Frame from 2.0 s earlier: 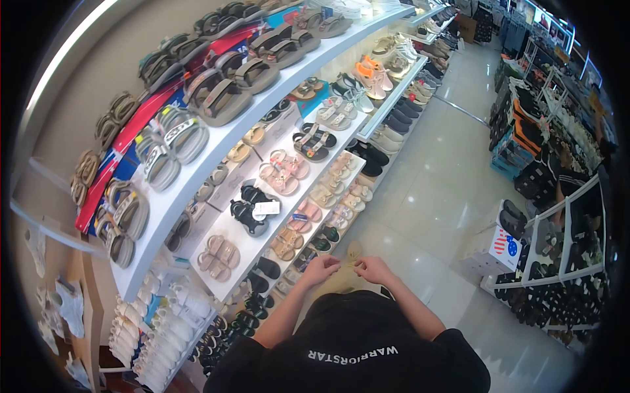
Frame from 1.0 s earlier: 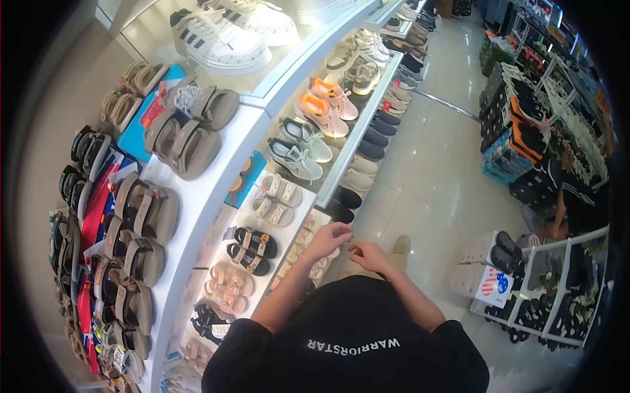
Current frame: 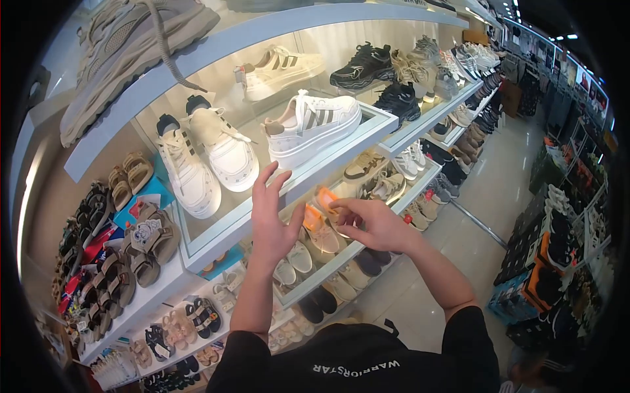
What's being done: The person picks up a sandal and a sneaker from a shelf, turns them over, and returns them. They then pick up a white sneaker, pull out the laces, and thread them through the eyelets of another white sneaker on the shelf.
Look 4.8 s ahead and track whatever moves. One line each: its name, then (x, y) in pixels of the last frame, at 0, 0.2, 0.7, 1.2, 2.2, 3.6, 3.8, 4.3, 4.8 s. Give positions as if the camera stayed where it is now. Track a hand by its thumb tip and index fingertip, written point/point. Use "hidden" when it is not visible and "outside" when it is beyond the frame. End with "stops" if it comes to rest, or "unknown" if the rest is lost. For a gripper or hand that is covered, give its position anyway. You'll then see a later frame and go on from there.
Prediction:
white platform sneaker with grey stripes: (313, 128) (313, 128) (309, 129) (316, 129) (312, 126) (321, 113) stops
left hand: (301, 204)/(289, 173) (301, 180)/(276, 146) (312, 158)/(271, 129) (306, 153)/(268, 129) (309, 151)/(264, 132) (228, 183)/(219, 170) (214, 175)/(207, 160) (192, 131)/(194, 115) (195, 123)/(188, 112)
right hand: (342, 231)/(331, 207) (344, 159)/(341, 133) (332, 110)/(321, 80) (310, 94)/(314, 98) (325, 121)/(307, 97) (196, 112)/(197, 108) (198, 103)/(197, 106) (209, 107)/(205, 107) (203, 108)/(195, 102)

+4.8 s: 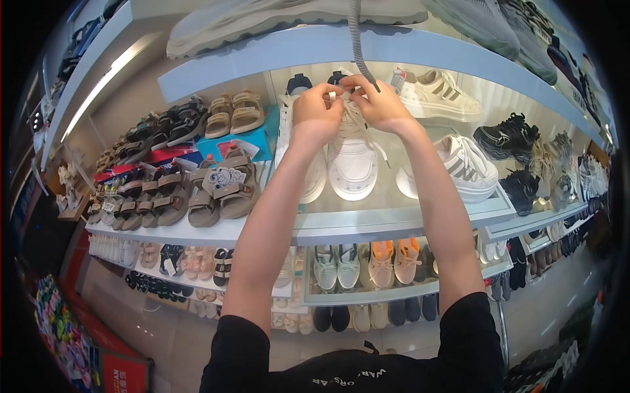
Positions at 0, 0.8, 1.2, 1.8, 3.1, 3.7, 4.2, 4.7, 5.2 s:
left hand: (335, 104)/(332, 88) (342, 116)/(344, 99) (342, 118)/(340, 100) (339, 117)/(332, 83) (292, 98)/(292, 73) (337, 112)/(332, 100) (332, 114)/(330, 109) (333, 108)/(332, 106) (330, 104)/(326, 111)
right hand: (351, 94)/(345, 82) (375, 58)/(375, 53) (426, 51)/(420, 51) (353, 103)/(351, 89) (364, 66)/(368, 72) (349, 94)/(355, 91) (365, 84)/(364, 79) (354, 97)/(352, 91) (351, 96)/(353, 92)

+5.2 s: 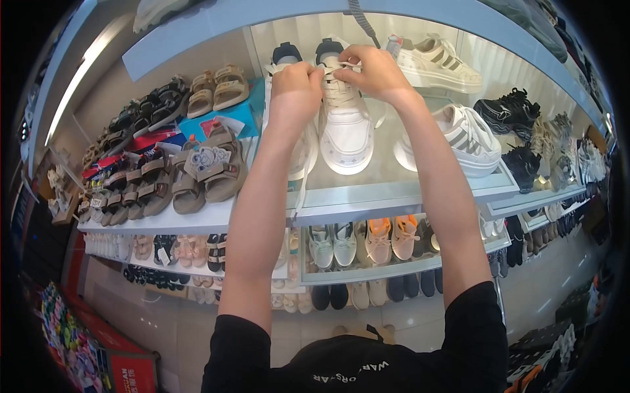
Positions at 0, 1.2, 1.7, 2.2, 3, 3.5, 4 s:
white sneaker with black stripes: (345, 116) (344, 116) (345, 117) (340, 121) (348, 119) (346, 104) (363, 173)
left hand: (320, 70)/(316, 78) (260, 47)/(280, 35) (298, 46)/(299, 47) (338, 83)/(338, 82) (330, 94)/(319, 84) (338, 79)/(330, 76) (248, 44)/(307, 60)
right hand: (343, 62)/(345, 58) (328, 71)/(335, 55) (338, 65)/(341, 50) (338, 76)/(343, 55) (340, 70)/(340, 55) (342, 53)/(349, 49) (375, 109)/(370, 102)

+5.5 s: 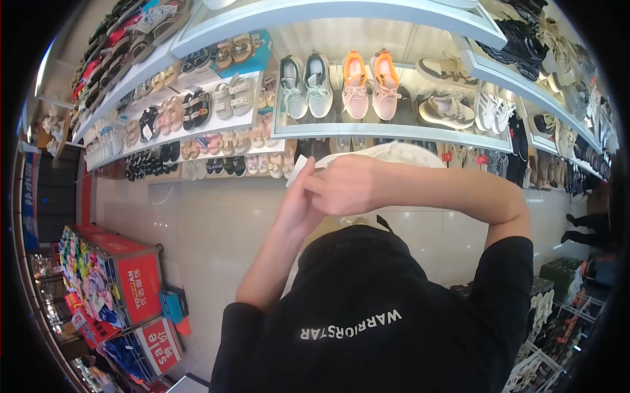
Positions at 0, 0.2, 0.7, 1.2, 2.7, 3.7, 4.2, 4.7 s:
white sneaker with black stripes: (379, 155) (356, 124) (312, 110) (320, 135) (220, 131) (151, 132) (240, 114) (313, 147)
left hand: (313, 163)/(332, 170) (312, 155)/(331, 149) (285, 166)/(289, 145) (298, 188)/(306, 168) (215, 179)/(219, 156) (170, 189)/(165, 148) (226, 180)/(230, 149) (299, 194)/(308, 197)
right hand: (332, 200)/(334, 191) (353, 233)/(351, 226) (358, 182)/(358, 170) (326, 203)/(332, 195) (362, 227)/(362, 219) (321, 212)/(333, 227) (340, 191)/(337, 181) (317, 193)/(325, 188)

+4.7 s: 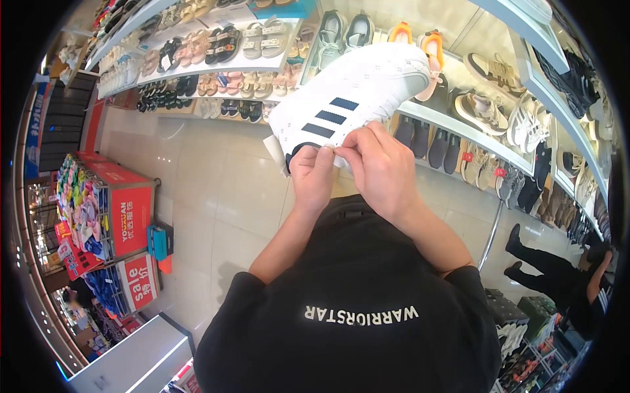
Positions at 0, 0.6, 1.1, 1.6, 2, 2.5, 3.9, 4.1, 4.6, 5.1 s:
white sneaker with black stripes: (349, 98) (373, 105) (375, 96) (374, 86) (375, 75) (271, 32) (170, 25) (171, 27) (174, 19) (328, 32)
left hand: (320, 147)/(329, 153) (326, 135)/(344, 125) (326, 126)/(344, 114) (327, 119)/(345, 110) (316, 107)/(337, 91) (225, 74)/(248, 40) (155, 86)/(163, 56) (155, 90)/(162, 59) (155, 97)/(164, 57) (275, 104)/(287, 76)
right hand: (343, 151)/(353, 147) (383, 160)/(389, 152) (363, 145)/(370, 135) (377, 127)/(384, 122) (374, 123)/(385, 114) (345, 148)/(333, 170) (304, 207)/(306, 217) (307, 210)/(310, 219) (320, 190)/(320, 187) (339, 105)/(337, 89)

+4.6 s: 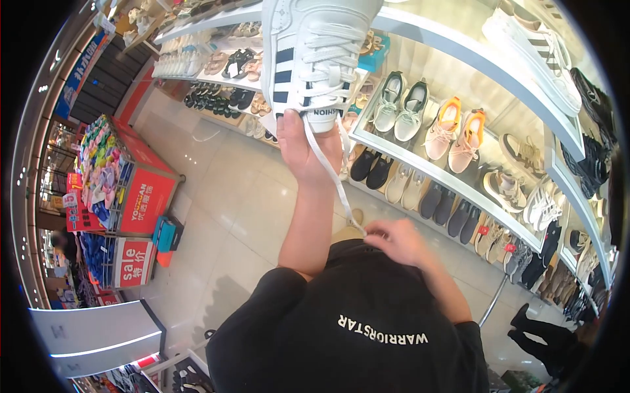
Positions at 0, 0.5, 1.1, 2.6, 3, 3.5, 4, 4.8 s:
white sneaker with black stripes: (317, 51) (424, 114) (426, 128) (418, 128) (425, 129) (445, 137) (450, 145) (425, 138)
left hand: (281, 112)/(292, 78) (370, 157)/(381, 137) (383, 165)/(392, 148) (371, 160)/(386, 144) (368, 157)/(389, 144) (377, 161)/(401, 151) (388, 167)/(411, 157) (396, 183)/(403, 167)
right hand: (372, 235)/(371, 233) (418, 173)/(423, 163) (419, 179)/(428, 169) (413, 176)/(421, 173) (423, 179)/(429, 175) (427, 184)/(440, 178) (434, 193)/(445, 192) (433, 174)/(443, 171)

